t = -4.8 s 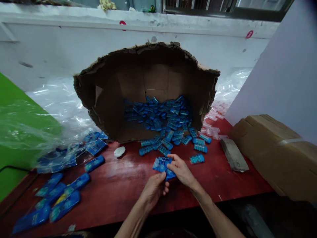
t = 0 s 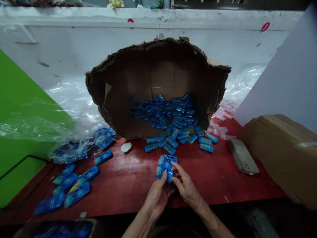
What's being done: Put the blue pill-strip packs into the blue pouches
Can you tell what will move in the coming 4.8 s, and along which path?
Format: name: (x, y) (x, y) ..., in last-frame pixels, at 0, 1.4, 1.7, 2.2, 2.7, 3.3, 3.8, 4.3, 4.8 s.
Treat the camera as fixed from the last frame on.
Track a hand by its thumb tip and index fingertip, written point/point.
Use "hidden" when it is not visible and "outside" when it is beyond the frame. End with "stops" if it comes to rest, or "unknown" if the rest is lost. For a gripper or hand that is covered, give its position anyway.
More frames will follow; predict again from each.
blue pouch: (165, 173) (92, 182) stops
blue pouch: (168, 160) (163, 166) (162, 170) (159, 170) (167, 173) (167, 174) (165, 174) (168, 175) (166, 174)
blue pill-strip pack: (169, 148) (169, 148) (169, 148) (174, 151) (185, 158) (185, 158) (183, 169) (181, 176) (172, 177)
left hand: (167, 173)/(173, 172) (161, 167)/(158, 166) (163, 167)/(162, 172) (159, 167)/(160, 173) (166, 171)/(167, 176) (163, 172)/(164, 178) (159, 171)/(160, 178) (161, 171)/(164, 177) (165, 173)/(168, 174)
right hand: (174, 179)/(171, 163) (169, 164)/(168, 167) (169, 158)/(168, 155) (175, 155)/(175, 150) (173, 170)/(173, 163) (180, 166)/(179, 157) (186, 173)/(181, 165) (184, 181)/(179, 173) (177, 182)/(174, 173)

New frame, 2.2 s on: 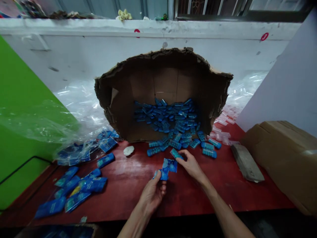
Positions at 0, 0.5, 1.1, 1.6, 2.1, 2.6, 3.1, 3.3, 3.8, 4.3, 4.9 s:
blue pouch: (161, 175) (169, 178) (170, 178) (168, 179) (171, 180) (169, 178) (168, 180) (168, 180) (170, 181) (169, 181) (169, 184)
blue pill-strip pack: (177, 155) (187, 162) (187, 162) (186, 174) (184, 181) (175, 182) (173, 183) (173, 182) hidden hidden hidden
left hand: (161, 171)/(162, 178) (169, 176)/(170, 181) (166, 177)/(166, 183) (162, 176)/(163, 183) (164, 176)/(167, 182) (168, 178)/(171, 179) (169, 179)/(175, 178) (169, 180)/(173, 179) (173, 183)/(177, 177) (172, 180)/(176, 176) (173, 181)/(177, 180)
right hand: (178, 159)/(178, 155) (176, 175)/(176, 168) (183, 171)/(182, 161) (189, 179)/(184, 170) (187, 186)/(182, 178) (180, 188)/(177, 178) (179, 184)/(175, 166) (178, 187)/(177, 164) (178, 192)/(175, 167) (178, 192)/(174, 169) (177, 196)/(174, 171)

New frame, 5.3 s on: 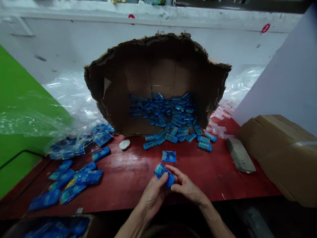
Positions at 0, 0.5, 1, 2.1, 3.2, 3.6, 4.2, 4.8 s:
blue pouch: (164, 175) (165, 174) (98, 176) (103, 172) stops
blue pouch: (169, 157) (169, 157) (169, 156) (151, 175) (164, 170) (157, 168) (153, 170) (152, 169)
left hand: (167, 174)/(171, 173) (169, 174)/(174, 171) (103, 177)/(116, 170) (155, 172)/(154, 178) (166, 170)/(164, 175) (161, 166)/(160, 173) (154, 172)/(152, 177) (152, 171)/(152, 176)
right hand: (172, 190)/(166, 166) (171, 187)/(168, 165) (174, 158)/(172, 156) (165, 158)/(161, 156) (175, 153)/(171, 145) (162, 160)/(158, 154) (164, 162)/(160, 159) (165, 163)/(163, 164)

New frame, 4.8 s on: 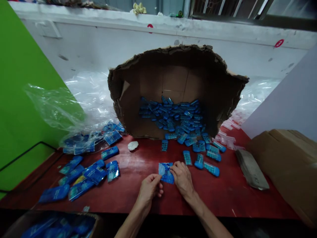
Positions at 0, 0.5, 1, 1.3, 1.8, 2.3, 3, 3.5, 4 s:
blue pouch: (166, 173) (165, 173) (166, 168) (166, 168) (164, 169) (166, 169) (171, 178) (172, 173) (176, 176)
blue pill-strip pack: (187, 158) (187, 158) (187, 158) (187, 158) (187, 158) (187, 158) (187, 152) (191, 169) (193, 170)
small white lump: (133, 145) (133, 145) (137, 149) (139, 151) (144, 154) stops
left hand: (162, 175)/(160, 180) (160, 171)/(160, 173) unknown
right hand: (173, 169)/(171, 170) (171, 170)/(170, 170) (158, 157)/(155, 150) (143, 152)/(140, 151) (170, 165)/(170, 167) (175, 168)/(172, 170) (185, 153)/(186, 148) (196, 170)/(193, 161) (176, 173)/(177, 164)

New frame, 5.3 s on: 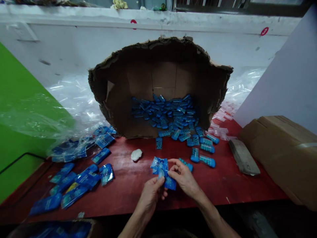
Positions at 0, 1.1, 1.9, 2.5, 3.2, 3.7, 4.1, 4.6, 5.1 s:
blue pouch: (167, 179) (161, 174) (161, 174) (162, 178) (161, 176) (162, 178) (162, 178) (125, 175) (116, 172)
blue pill-strip pack: (186, 165) (177, 169) (177, 176) (175, 181) (171, 181) (168, 181) (167, 182) hidden hidden
left hand: (165, 176)/(166, 184) (159, 174)/(161, 181) (156, 174)/(158, 181) (157, 176)/(159, 185) (161, 177)/(164, 178) (164, 180)/(170, 183) (165, 181)/(171, 183) (125, 179)/(134, 177) (161, 173)/(160, 174)
right hand: (168, 172)/(167, 164) (181, 168)/(179, 157) (178, 182)/(172, 168) (175, 189)/(170, 171) (169, 186)/(167, 165) (171, 184)/(169, 167) (168, 188)/(165, 169) (166, 174)/(164, 167) (166, 169)/(162, 169)

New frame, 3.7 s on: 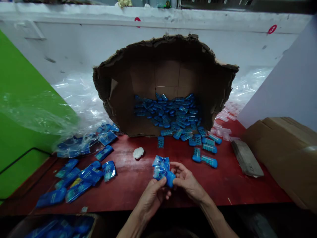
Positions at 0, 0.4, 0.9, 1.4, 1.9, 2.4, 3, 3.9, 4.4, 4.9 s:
blue pouch: (164, 176) (164, 176) (128, 172) (119, 168) stops
blue pouch: (161, 162) (161, 162) (161, 164) (161, 165) (163, 170) stops
blue pill-strip pack: (197, 155) (197, 155) (197, 155) (197, 155) (197, 155) (195, 153) (197, 154) (187, 154) (180, 171) (179, 175)
left hand: (167, 177)/(172, 181) (167, 178)/(173, 181) (127, 176)/(137, 174) (163, 171)/(162, 172) (165, 173)/(164, 179) (165, 172)/(163, 178) (168, 171)/(167, 176) (163, 171)/(164, 177) stops
right hand: (173, 182)/(171, 165) (170, 185)/(167, 167) (168, 172)/(166, 165) (168, 167)/(164, 166) (171, 160)/(170, 164) (193, 152)/(197, 146) (171, 167)/(171, 163) (189, 160)/(186, 152) (183, 170)/(180, 163) (183, 174)/(178, 168)

